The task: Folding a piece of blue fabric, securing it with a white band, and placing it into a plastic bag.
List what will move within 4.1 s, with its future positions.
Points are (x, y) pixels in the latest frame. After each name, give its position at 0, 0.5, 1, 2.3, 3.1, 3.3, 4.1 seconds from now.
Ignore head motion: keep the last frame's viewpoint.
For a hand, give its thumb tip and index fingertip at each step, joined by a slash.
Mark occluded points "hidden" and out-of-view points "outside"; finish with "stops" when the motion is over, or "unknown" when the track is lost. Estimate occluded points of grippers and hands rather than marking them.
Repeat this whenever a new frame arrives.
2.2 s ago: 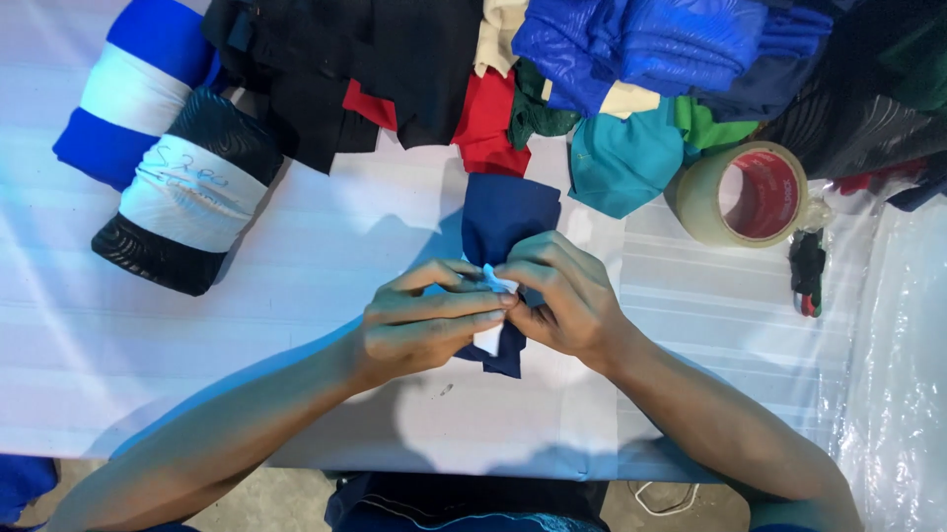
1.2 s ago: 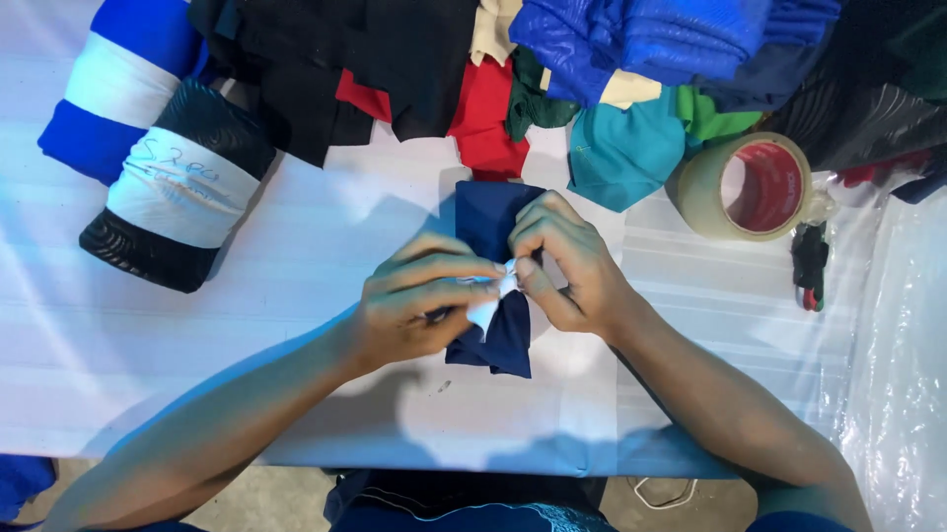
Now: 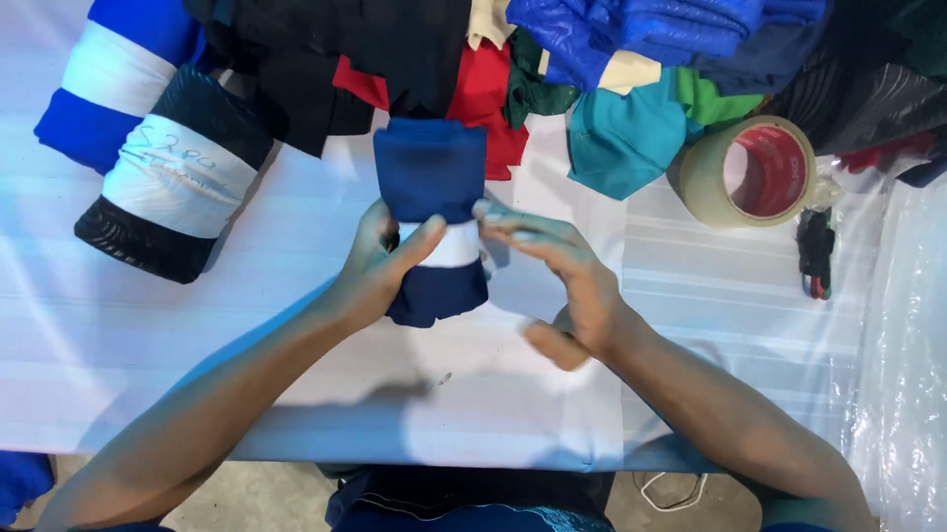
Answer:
navy blue fabric bundle with white band: (434, 229) (465, 259) (510, 273) (266, 186) (264, 195) stops
left hand: (446, 235)/(450, 183) (480, 344)/(473, 223) (486, 298)/(483, 207) (276, 199)/(306, 162) (523, 255)/(527, 189) (533, 284)/(540, 263) (518, 255)/(517, 249)
right hand: (512, 335)/(506, 241) (526, 250)/(532, 203) (536, 218)/(545, 182) (527, 208)/(538, 212) (568, 197)/(526, 198) (590, 190)/(542, 189) (561, 206)/(528, 240)

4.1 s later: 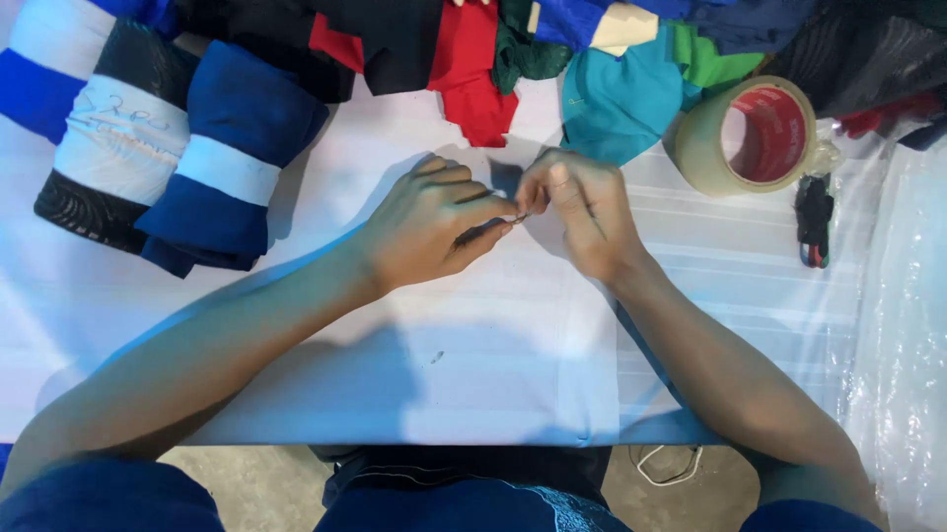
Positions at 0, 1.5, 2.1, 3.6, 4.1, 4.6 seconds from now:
clear plastic bag: hidden hidden (673, 197) (509, 124) (476, 149) (350, 87)
left hand: (510, 221)/(508, 215) (501, 213)/(465, 226) (469, 170)/(483, 138) (483, 360)/(476, 343) (364, 211)/(276, 144) (361, 166)/(313, 133)

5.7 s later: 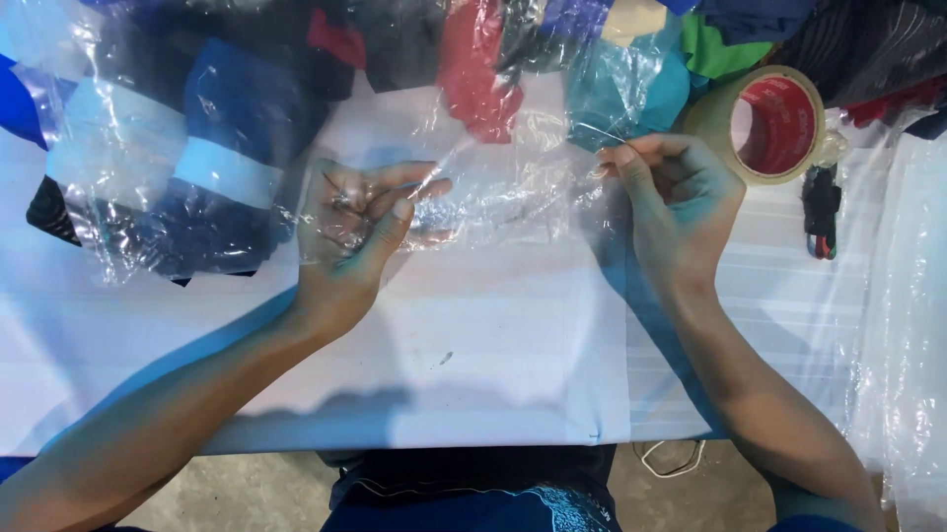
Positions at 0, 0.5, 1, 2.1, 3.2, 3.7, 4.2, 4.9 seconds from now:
black patterned fabric bundle with labeled white band: (112, 148) (112, 148) (112, 148) (112, 148) (112, 148) (95, 166) (14, 163) (356, 188)
clear plastic bag: (355, 140) (415, 137) (408, 154) (558, 264) (512, 248) (514, 236) (514, 242) (563, 258)
left hand: (408, 207)/(361, 211) (387, 214)/(378, 150) (405, 249)/(395, 147) (425, 359)/(411, 145) unknown
right hand: (620, 145)/(629, 146) (708, 202)/(706, 174) (598, 245)/(556, 210) (524, 352)/(507, 259) (413, 327)/(353, 179) (409, 305)/(361, 168) (406, 306)/(356, 165) (454, 279)/(429, 205)

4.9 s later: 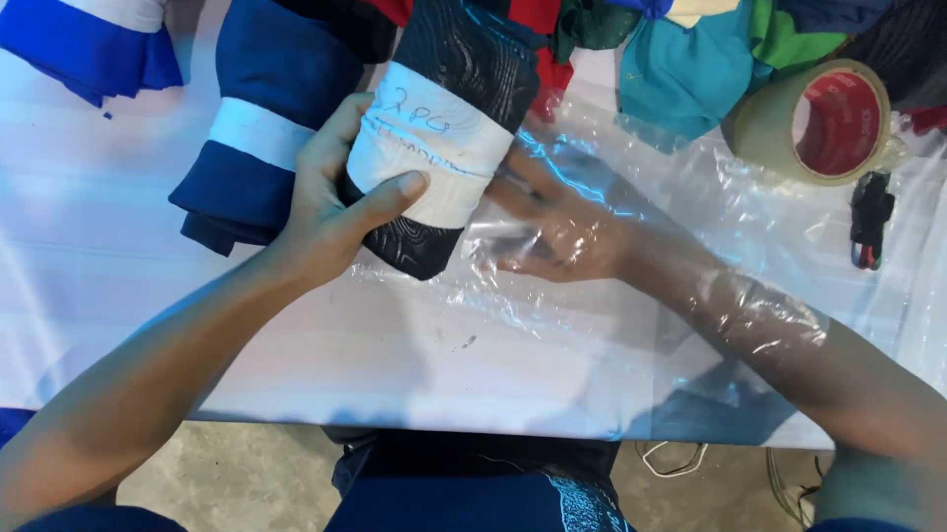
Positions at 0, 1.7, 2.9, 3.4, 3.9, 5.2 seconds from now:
black patterned fabric bundle with labeled white band: (432, 143) (411, 120) (774, 203) (857, 260) (813, 284) (648, 220)
clear plastic bag: (607, 244) (617, 207) (511, 173) (545, 176) (535, 170) (522, 181)
left hand: (415, 180)/(418, 111) (378, 134)/(367, 72) (662, 291)/(665, 165) (631, 339)/(719, 230) (627, 301)/(699, 235) (531, 336)/(587, 275)
right hand: (488, 259)/(472, 178) (690, 175)/(695, 133) (748, 235)/(786, 173) (849, 264)/(880, 246) (811, 285)/(815, 274) (705, 279)/(690, 233)

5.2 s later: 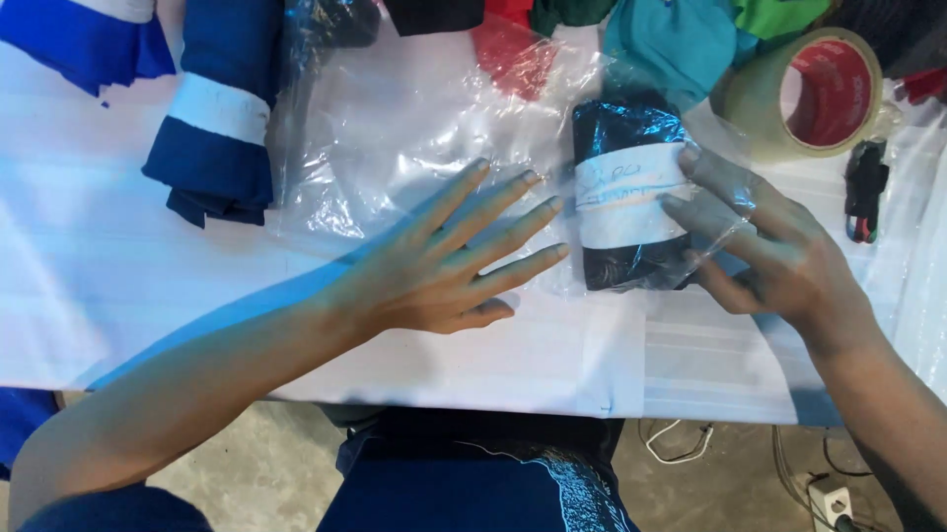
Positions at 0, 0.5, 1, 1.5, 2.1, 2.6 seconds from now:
black patterned fabric bundle with labeled white band: (630, 195) (597, 191) (601, 200) (591, 207) (864, 162) (716, 60)
clear plastic bag: (503, 160) (498, 151) (499, 157) (497, 162) (490, 162) (476, 169)
left hand: (518, 314)/(568, 250) (532, 299)/(574, 242) (541, 291)/(581, 254) (533, 296)/(573, 252) (530, 305)/(562, 251) (532, 316)/(556, 255)
right hand: (687, 252)/(670, 205) (640, 264)/(634, 177) (639, 279)/(638, 191) (625, 289)/(607, 221) (796, 177)/(799, 148) (745, 59)/(730, 49)

